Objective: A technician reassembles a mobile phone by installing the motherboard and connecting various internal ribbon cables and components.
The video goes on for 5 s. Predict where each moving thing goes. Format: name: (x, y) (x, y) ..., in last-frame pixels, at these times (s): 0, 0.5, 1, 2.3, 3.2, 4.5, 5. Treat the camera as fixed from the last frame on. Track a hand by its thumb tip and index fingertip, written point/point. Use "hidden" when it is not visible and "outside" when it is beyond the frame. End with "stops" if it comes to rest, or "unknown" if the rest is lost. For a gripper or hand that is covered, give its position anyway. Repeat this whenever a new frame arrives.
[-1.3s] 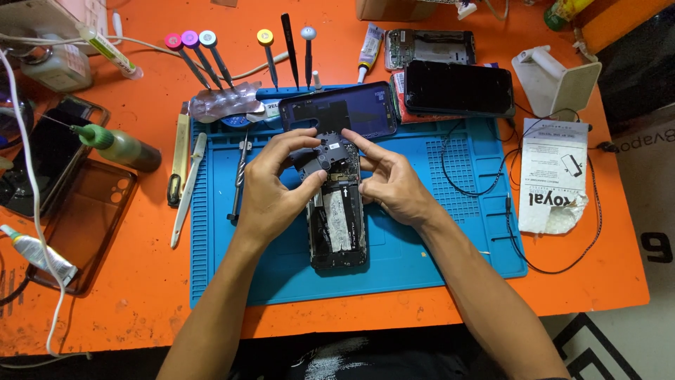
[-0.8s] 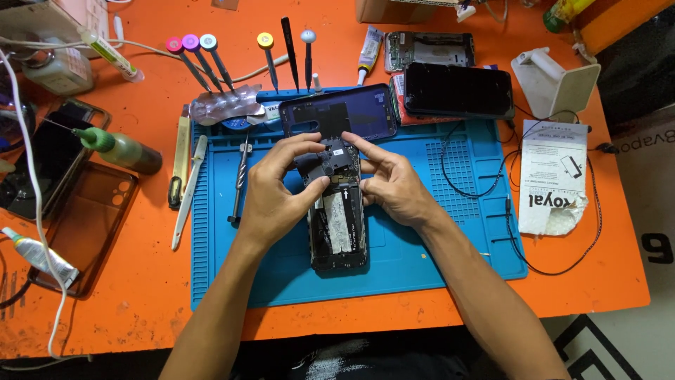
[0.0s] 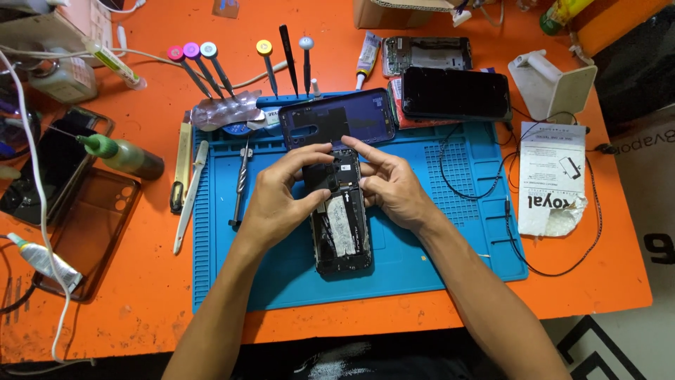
black plastic motherboard cover: (330, 172) (332, 173) (331, 172) (333, 173) (334, 186) (331, 173) (330, 172)
left hand: (324, 193)/(333, 157) (324, 191)/(336, 159) (327, 190)/(340, 159) (316, 179)/(317, 158) (328, 170)/(330, 177) (327, 175)/(324, 156) (324, 174)/(323, 154)
right hand: (361, 186)/(346, 138) (361, 188)/(345, 139) (361, 188)/(344, 137) (356, 170)/(345, 143) (348, 167)/(344, 180) (349, 174)/(346, 137) (355, 186)/(339, 161)

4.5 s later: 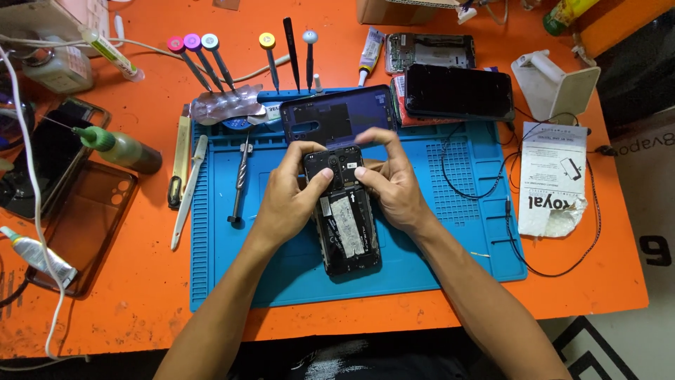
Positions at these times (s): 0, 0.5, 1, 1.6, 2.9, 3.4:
opened smartphone with exposed internals: (343, 212) (342, 210) (343, 209) (343, 210) (346, 211) (361, 221)
black plastic motherboard cover: (334, 170) (333, 169) (336, 169) (336, 170) (336, 172) (345, 183)
left hand: (330, 172)/(327, 152) (327, 170)/(326, 150) (331, 173)/(328, 152) (331, 175)/(328, 153) (319, 161)/(328, 173) (330, 171)/(344, 180)
right hand: (352, 171)/(351, 134) (358, 183)/(342, 158) (357, 182)/(344, 160) (356, 183)/(344, 162) (349, 182)/(341, 144) (354, 156)/(353, 181)

